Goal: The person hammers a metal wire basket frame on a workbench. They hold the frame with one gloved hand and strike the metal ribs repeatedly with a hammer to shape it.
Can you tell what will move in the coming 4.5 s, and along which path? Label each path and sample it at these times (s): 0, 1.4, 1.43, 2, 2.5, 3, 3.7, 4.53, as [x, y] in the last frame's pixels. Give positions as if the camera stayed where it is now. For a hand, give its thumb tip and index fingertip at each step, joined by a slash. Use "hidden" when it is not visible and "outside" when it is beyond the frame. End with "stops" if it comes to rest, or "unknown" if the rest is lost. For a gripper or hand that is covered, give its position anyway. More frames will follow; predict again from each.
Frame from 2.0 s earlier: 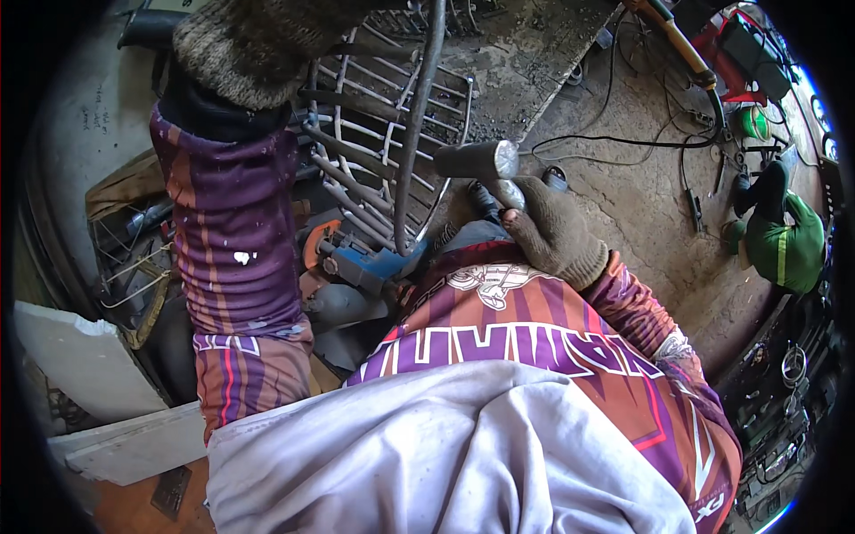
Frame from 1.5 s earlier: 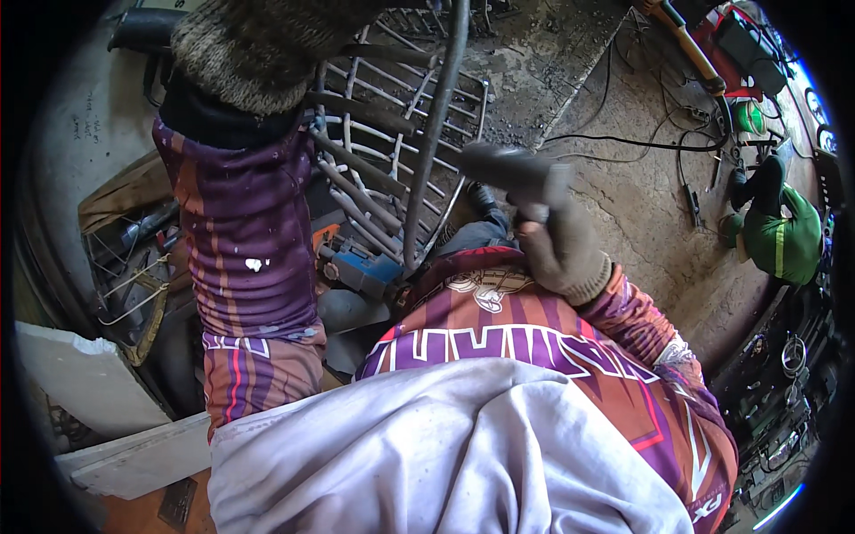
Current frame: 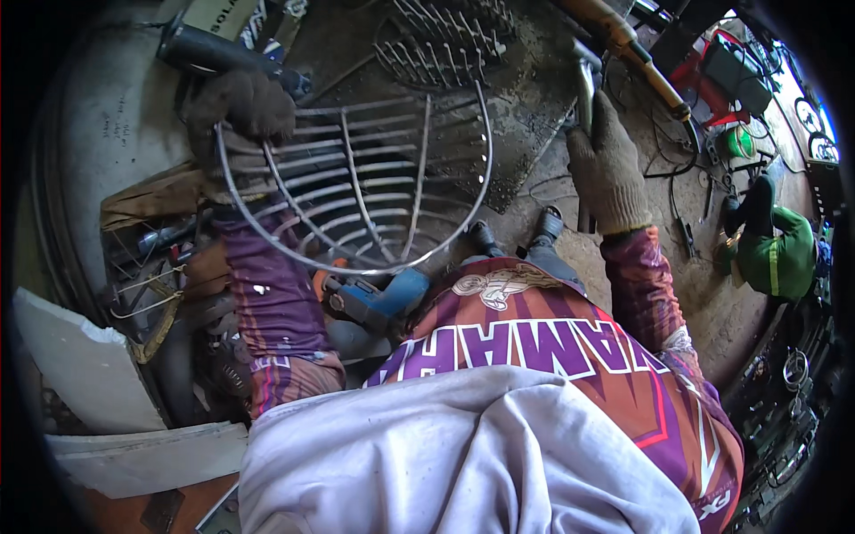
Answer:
curved metal wire basket frame: [363, 176] [437, 193] [439, 193] [440, 183] [435, 132] [439, 124] [419, 137] [419, 161]
metal-handled hammer: [585, 100] [559, 218] [559, 218] [559, 218] [559, 218] [559, 218] [559, 218] [588, 106]
left hand: [216, 93]/[240, 108] [353, 171]/[371, 141] [355, 170]/[375, 143] [376, 192]/[405, 132] [332, 151]/[332, 139] [302, 142]/[293, 113] [291, 175]/[279, 141] [347, 117]/[334, 138]
right hand: [577, 127]/[591, 98] [529, 89]/[499, 86] [532, 88]/[502, 86] [539, 80]/[500, 71] [558, 43]/[525, 49] [574, 41]/[531, 41] [580, 69]/[579, 60] [558, 127]/[545, 122]

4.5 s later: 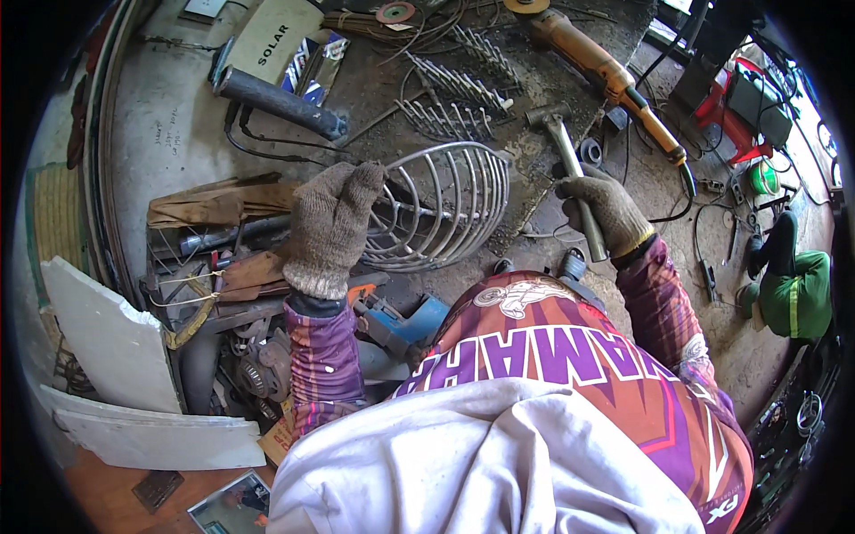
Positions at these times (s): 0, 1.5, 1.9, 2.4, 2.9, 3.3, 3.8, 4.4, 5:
curved metal wire basket frame: [434, 207] [446, 192] [461, 200] [460, 197] [461, 201] [454, 204] [454, 202] stops
metal-handled hammer: [570, 163] [584, 183] [561, 180] [626, 183] [583, 178] [539, 197] [633, 228] [537, 188] [552, 190]
left hand: [377, 168]/[369, 182] [377, 144]/[373, 169] [447, 167]/[400, 187] [443, 169]/[395, 186] [430, 175]/[393, 188] [424, 173]/[385, 190] [425, 174]/[383, 191] [411, 173]/[377, 196] [407, 169]/[374, 188]
right hand: [565, 179]/[556, 173] [575, 208]/[566, 204] [547, 218]/[544, 204] [569, 232]/[576, 193] [540, 228]/[539, 193] [533, 245]/[533, 207] [547, 242]/[551, 185] [519, 231]/[527, 194] [529, 219]/[535, 193]

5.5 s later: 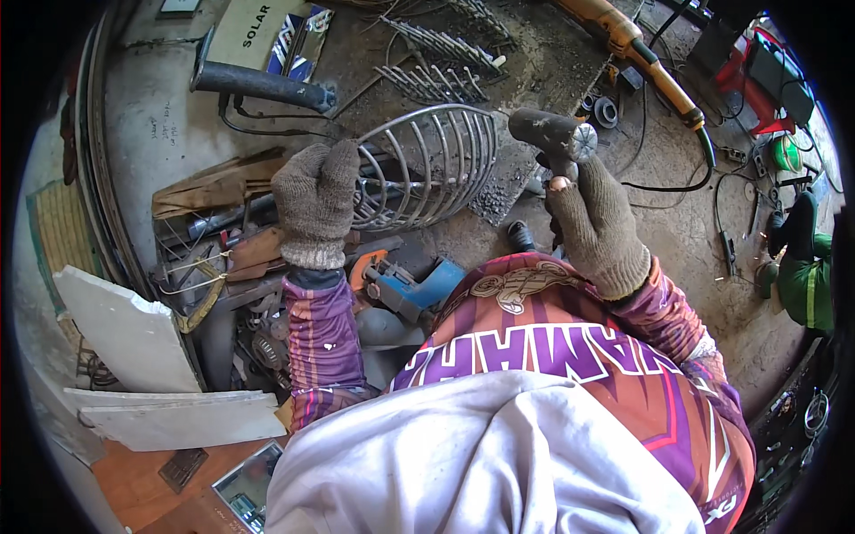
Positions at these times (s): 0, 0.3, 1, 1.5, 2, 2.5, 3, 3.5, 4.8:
metal-handled hammer: [558, 150] [538, 154] [489, 157] [522, 148] [485, 155] [519, 159] [526, 141] [488, 162] [580, 151]
left hand: [352, 144]/[340, 159] [345, 144]/[339, 155] [367, 145]/[349, 163] [368, 144]/[347, 164] [367, 145]/[350, 165] [363, 147]/[344, 165] [358, 152]/[345, 167] [376, 156]/[350, 177] [310, 187]/[299, 159]
right hand: [552, 179]/[553, 171] [534, 189]/[536, 176] [494, 199]/[498, 166] [508, 196]/[505, 154] [492, 191]/[495, 168] [517, 187]/[499, 158] [526, 178]/[509, 159] [491, 208]/[502, 171] [572, 166]/[559, 161]

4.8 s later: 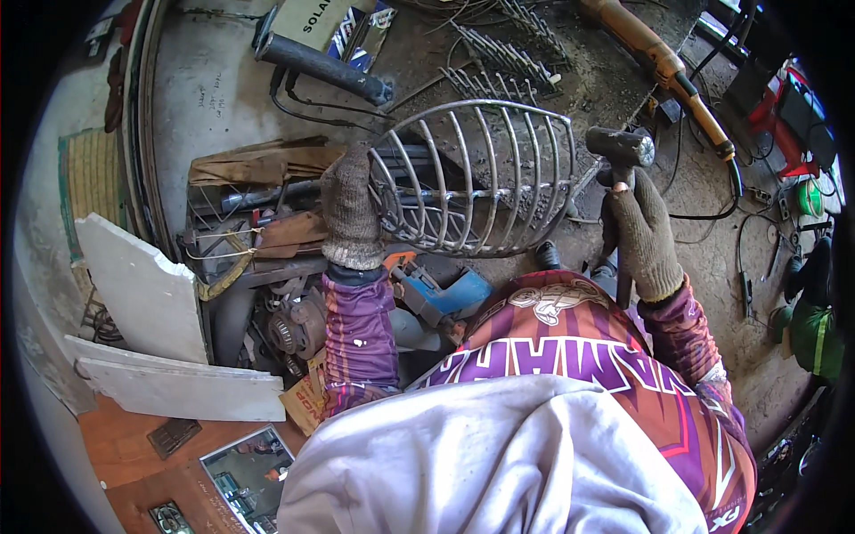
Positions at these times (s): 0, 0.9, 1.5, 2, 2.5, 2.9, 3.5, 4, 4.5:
curved metal wire basket frame: [470, 178] [476, 174] [476, 170] [472, 163] [484, 175] [498, 182] [504, 186] stops
metal-handled hammer: [623, 171] [630, 176] [629, 174] [634, 173] [598, 173] [561, 182] [573, 189] [618, 204] [580, 180]
left hand: [364, 172]/[359, 143] [372, 156]/[373, 138] [368, 148]/[383, 149] [371, 141]/[387, 146] [427, 135]/[418, 161] [465, 152]/[444, 164] [474, 168]/[449, 174] [474, 161]/[453, 176] [472, 155]/[449, 169]
right hand: [615, 184]/[603, 178] [623, 189]/[613, 193] [622, 187]/[614, 193] [628, 183]/[620, 189] [593, 203]/[588, 190] [564, 227]/[572, 198] [579, 234]/[583, 214] [597, 235]/[588, 193] [578, 226]/[578, 198]

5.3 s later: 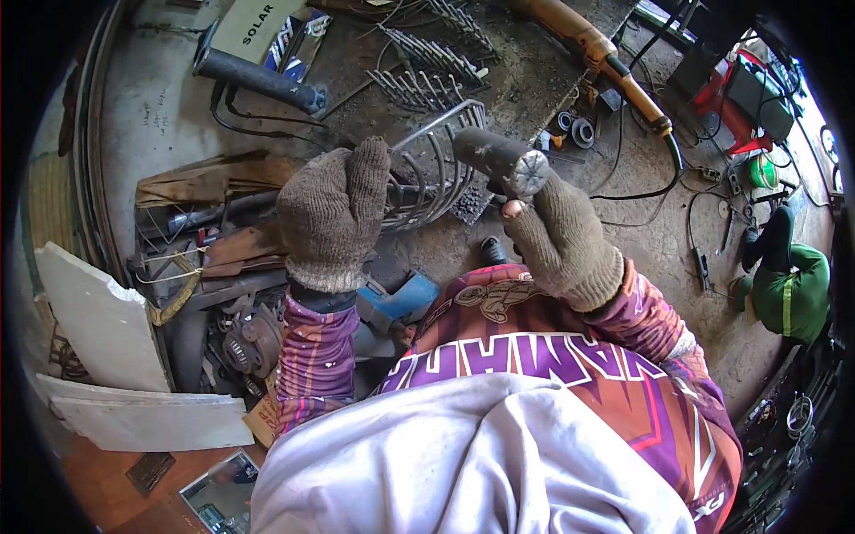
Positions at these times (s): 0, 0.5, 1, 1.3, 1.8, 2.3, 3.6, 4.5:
curved metal wire basket frame: [427, 170] [438, 170] [441, 167] [428, 151] [398, 150] [407, 167] [397, 166] [390, 170]
metal-handled hammer: [508, 167] [592, 162] [675, 227] [544, 171] [563, 167] [554, 172] [541, 162] [538, 164]
left hand: [381, 149]/[362, 172] [403, 149]/[378, 163] [407, 143]/[379, 164] [383, 128]/[365, 154] [283, 121]/[310, 142] [308, 125]/[331, 143] [343, 112]/[349, 131] [343, 139]/[362, 106]
right hand: [506, 208]/[502, 182] [540, 220]/[540, 159] [618, 267]/[582, 166] [529, 203]/[528, 165] [560, 193]/[548, 163] [552, 197]/[543, 177] [535, 183]/[530, 181] [533, 181]/[530, 188]

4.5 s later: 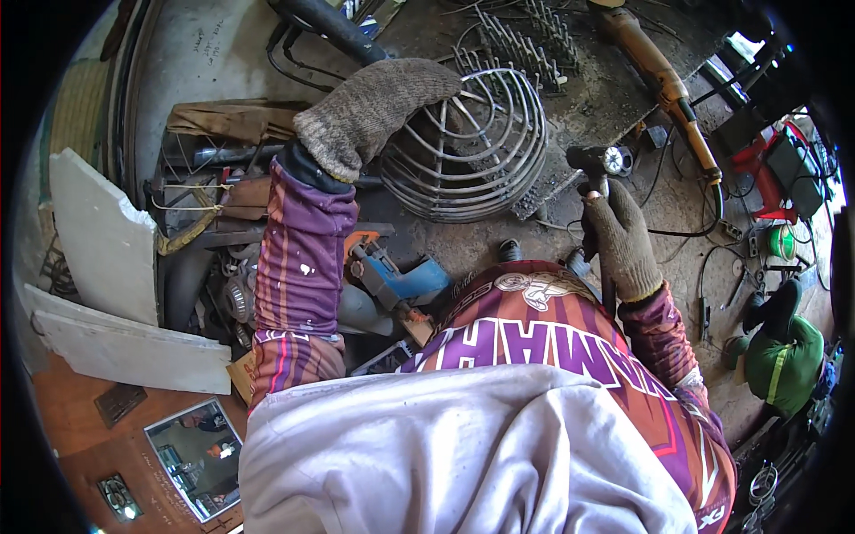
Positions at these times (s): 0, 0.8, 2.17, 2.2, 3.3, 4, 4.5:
curved metal wire basket frame: [462, 147] [509, 155] [511, 151] [512, 150] [455, 153] [400, 94] [436, 87]
metal-handled hammer: [598, 180] [590, 184] [556, 154] [567, 158] [569, 157] [558, 147] [569, 141]
left hand: [424, 104]/[449, 78] [487, 126]/[471, 107] [494, 126]/[479, 117] [495, 124]/[479, 116] [414, 113]/[446, 86] [379, 137]/[378, 96] [444, 144]/[435, 96]
right hand: [591, 194]/[584, 200] [577, 225]/[581, 194] [562, 201]/[576, 167] [568, 202]/[580, 168] [545, 165]/[557, 156] [553, 108]/[541, 103] [570, 93]/[560, 88]

